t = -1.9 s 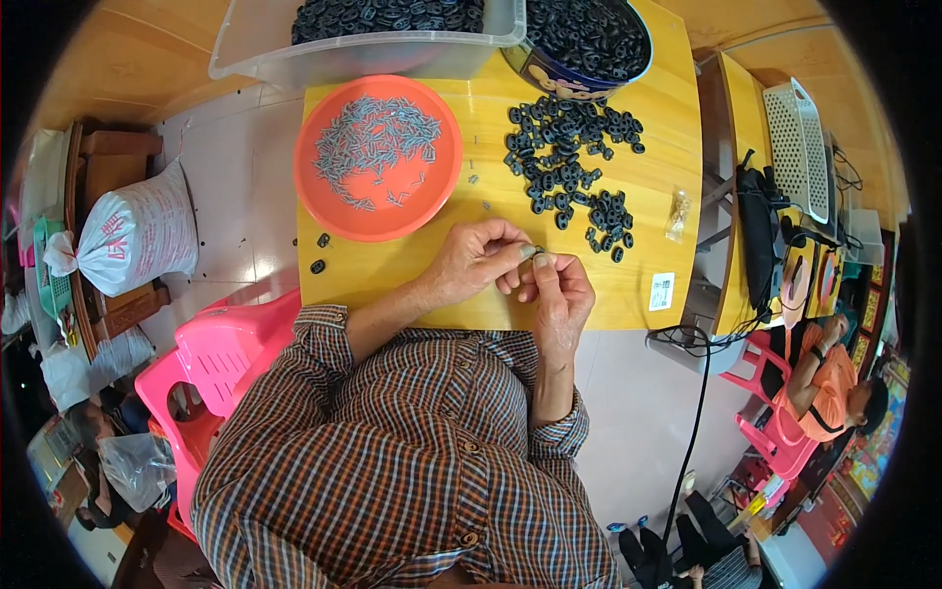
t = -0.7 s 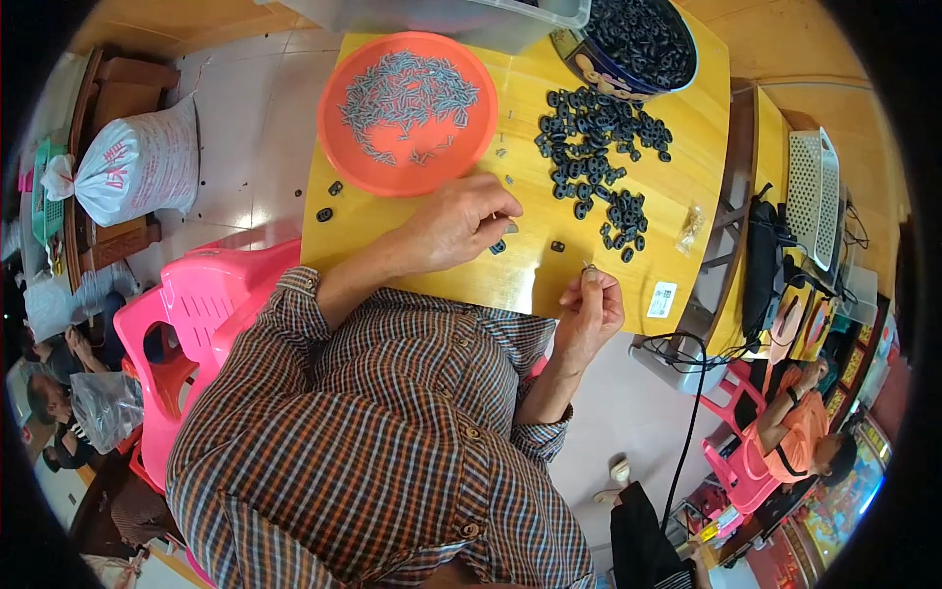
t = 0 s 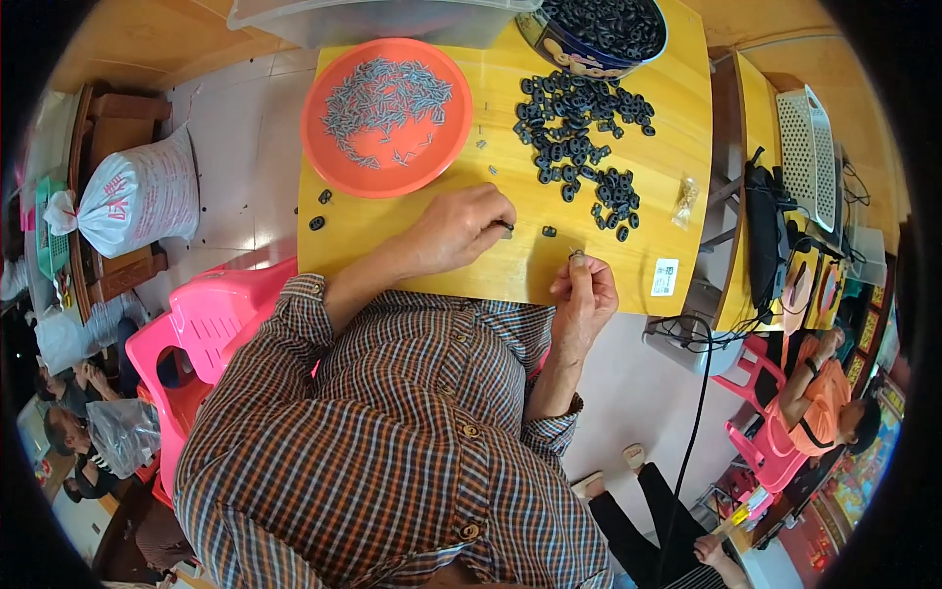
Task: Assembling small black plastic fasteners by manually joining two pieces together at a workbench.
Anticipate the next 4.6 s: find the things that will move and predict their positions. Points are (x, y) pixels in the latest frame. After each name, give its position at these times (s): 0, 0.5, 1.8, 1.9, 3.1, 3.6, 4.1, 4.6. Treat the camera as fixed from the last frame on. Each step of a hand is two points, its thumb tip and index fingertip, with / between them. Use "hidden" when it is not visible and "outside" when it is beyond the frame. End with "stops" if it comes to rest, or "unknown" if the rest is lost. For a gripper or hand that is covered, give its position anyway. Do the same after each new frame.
black oval plastic buckle frame: (503, 225) (525, 222) (516, 246) stops
black oval plastic buckle frame: hidden hidden (567, 178) (566, 175) (569, 211) (567, 214) (565, 213) (568, 222)
small black plastic insert: (577, 255) (564, 248) (586, 243) (585, 241) (582, 228) stops
left hand: (499, 230)/(508, 221) (516, 221)/(531, 211) (553, 204)/(564, 194) (552, 203)/(562, 194) (559, 217)/(577, 199) (558, 219)/(572, 203) (556, 216)/(571, 204) (556, 220)/(567, 215)
right hand: (582, 258)/(575, 264) (567, 250)/(561, 256) (590, 248)/(582, 251) (589, 248)/(581, 251) (584, 234)/(575, 235) stops

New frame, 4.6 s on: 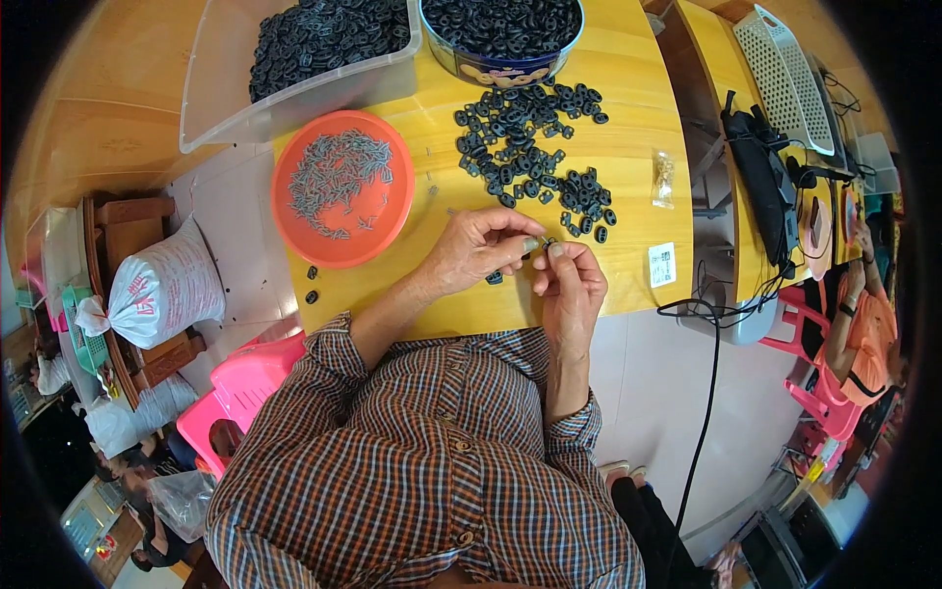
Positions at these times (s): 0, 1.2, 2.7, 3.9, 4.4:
left hand: (525, 241)/(537, 233) (527, 239)/(532, 240) (530, 251)/(541, 225) (520, 234)/(532, 222) (516, 229)/(532, 215)

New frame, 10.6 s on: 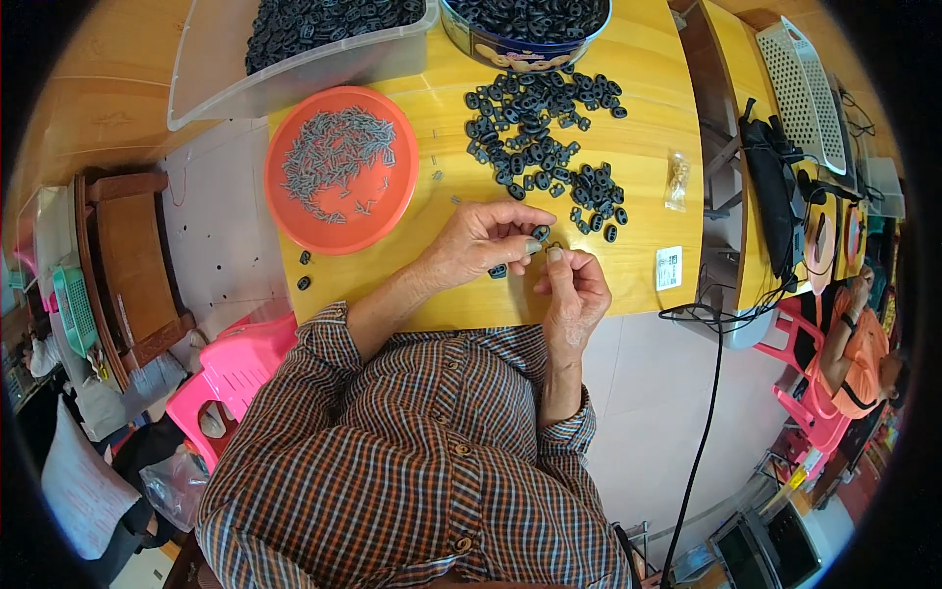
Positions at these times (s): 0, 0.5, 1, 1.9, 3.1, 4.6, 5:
black oval plastic buckle frame: (540, 233) (541, 239) (540, 242) (543, 248) (547, 265) (502, 268) (502, 268)
small black plastic insert: (555, 247) (552, 248) (549, 250) (544, 250) (547, 266) hidden hidden
left hand: (531, 246)/(549, 221) (533, 250)/(550, 226) (531, 252)/(550, 233) (529, 254)/(548, 239) (534, 272)/(552, 257) (486, 261)/(489, 253) (505, 248)/(510, 239)
right hand: (559, 252)/(554, 257) (557, 253)/(550, 257) (555, 254)/(549, 260) (552, 259)/(549, 264) (558, 275)/(550, 272) (539, 257)/(545, 248) (550, 245)/(542, 246)

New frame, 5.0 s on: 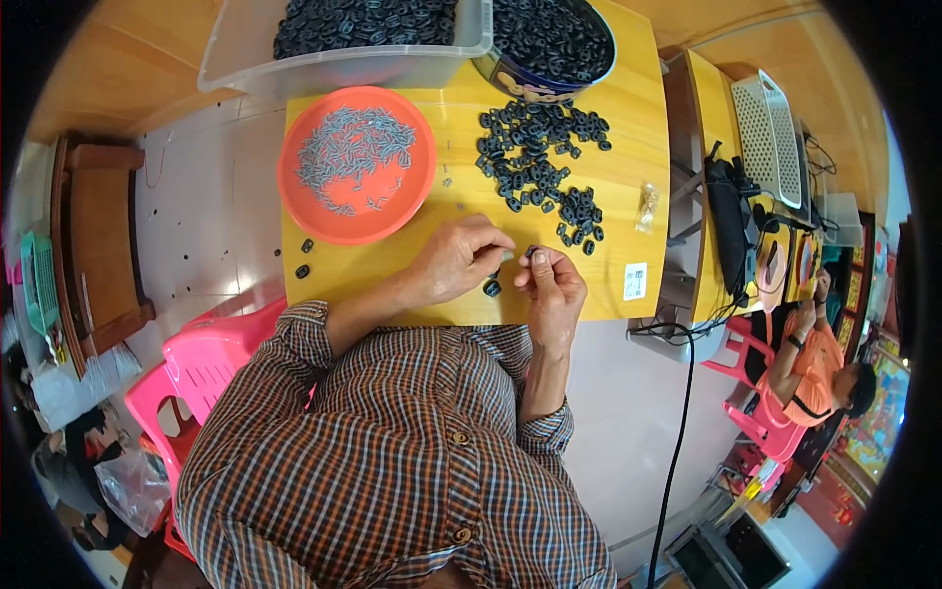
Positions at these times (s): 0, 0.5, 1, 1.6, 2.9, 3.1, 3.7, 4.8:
small black plastic insert: (531, 252) (523, 253) (514, 257) (514, 262) (510, 257) (511, 257) (503, 251) (515, 261)
right hand: (539, 254)/(531, 254) (530, 259)/(527, 253) (516, 269)/(525, 250) (519, 273)/(525, 263) (516, 268)/(513, 272) (515, 269)/(513, 273) (513, 262)/(509, 265) (518, 267)/(514, 272)

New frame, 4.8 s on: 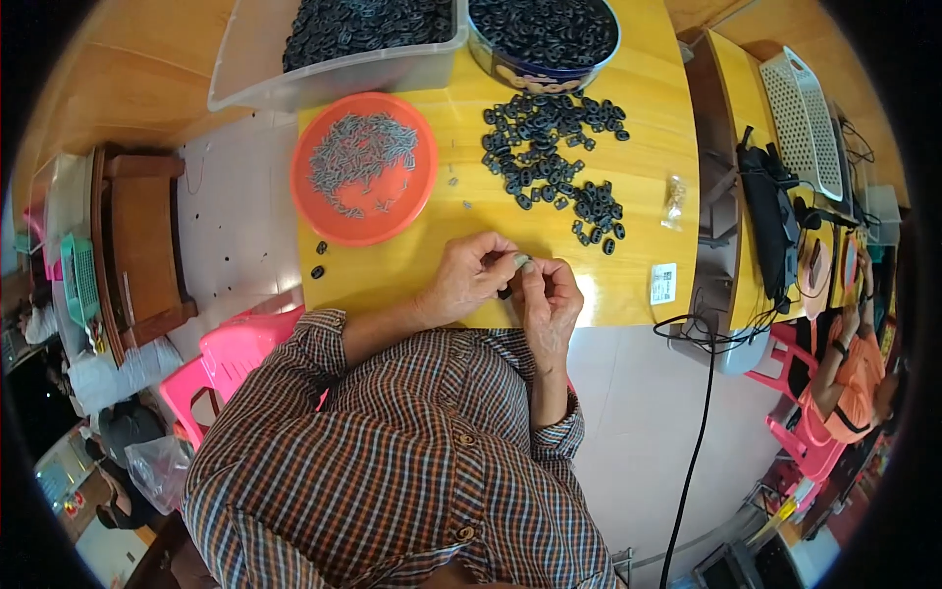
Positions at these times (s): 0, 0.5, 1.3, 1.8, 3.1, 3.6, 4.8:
small black plastic insert: (528, 261) (527, 259) (528, 257) (546, 254) (543, 254) (547, 253) (537, 254)
left hand: (515, 257)/(516, 258) (461, 222)/(467, 207) (478, 237)/(491, 214) (505, 220)/(506, 204) (511, 215)/(512, 209) (521, 237)/(527, 224) (521, 249)/(526, 235)
right hand: (531, 267)/(527, 272) (532, 264)/(530, 270) (534, 263)/(532, 269) (553, 259)/(549, 265) (548, 260)/(543, 263) (553, 261)/(548, 259) (542, 262)/(539, 268)

